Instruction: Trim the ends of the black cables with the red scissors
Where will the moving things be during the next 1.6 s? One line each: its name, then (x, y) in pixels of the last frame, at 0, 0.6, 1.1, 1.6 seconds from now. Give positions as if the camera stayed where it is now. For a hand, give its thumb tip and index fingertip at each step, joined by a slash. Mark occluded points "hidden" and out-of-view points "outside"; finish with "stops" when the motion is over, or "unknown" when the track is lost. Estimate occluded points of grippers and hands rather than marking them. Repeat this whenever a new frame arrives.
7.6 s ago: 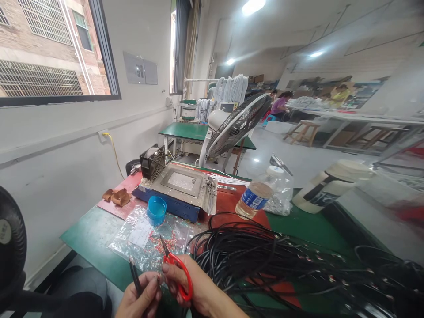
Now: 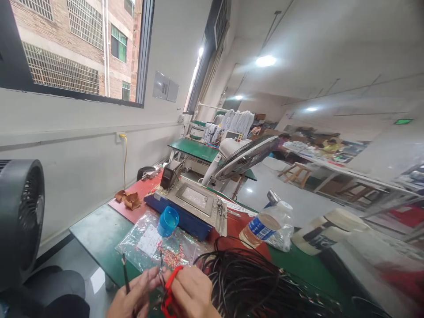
right hand: (170, 286)/(164, 277) (159, 310)/(161, 310) (171, 292)/(168, 316) (175, 282)/outside

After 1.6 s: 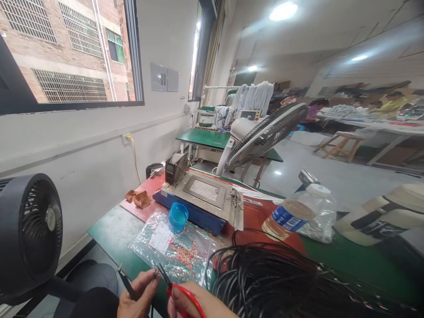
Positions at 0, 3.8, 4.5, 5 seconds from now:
red scissors: (178, 292) (192, 276) (174, 295) (176, 291)
black cable: (130, 288) (142, 280) (136, 289) (137, 281)
right hand: (177, 286)/outside (176, 266)/(175, 278) (167, 309)/(183, 310) (167, 302)/(186, 303)

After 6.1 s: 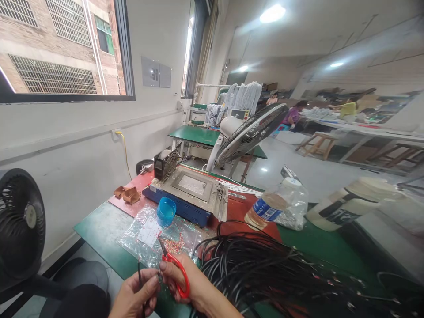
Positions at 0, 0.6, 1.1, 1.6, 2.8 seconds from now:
red scissors: (173, 267) (174, 269) (173, 272) (174, 270) (175, 279)
left hand: (157, 276)/(159, 278) (158, 275)/(162, 279) (158, 275)/(159, 287) (158, 272)/(163, 281) (158, 279)/(158, 296)
right hand: (161, 259)/(163, 283) (161, 263)/(166, 286) (161, 264)/(165, 289) (162, 260)/(164, 286) (160, 278)/(165, 297)

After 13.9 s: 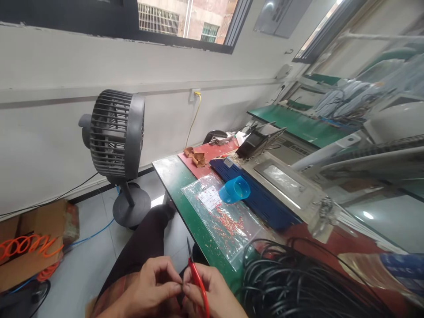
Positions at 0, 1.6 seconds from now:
red scissors: (196, 277) (247, 254)
black cable: (182, 286) (207, 256)
left hand: (183, 285)/(179, 287) (221, 230)/(216, 236)
right hand: (181, 290)/(186, 289) (236, 251)/(227, 246)

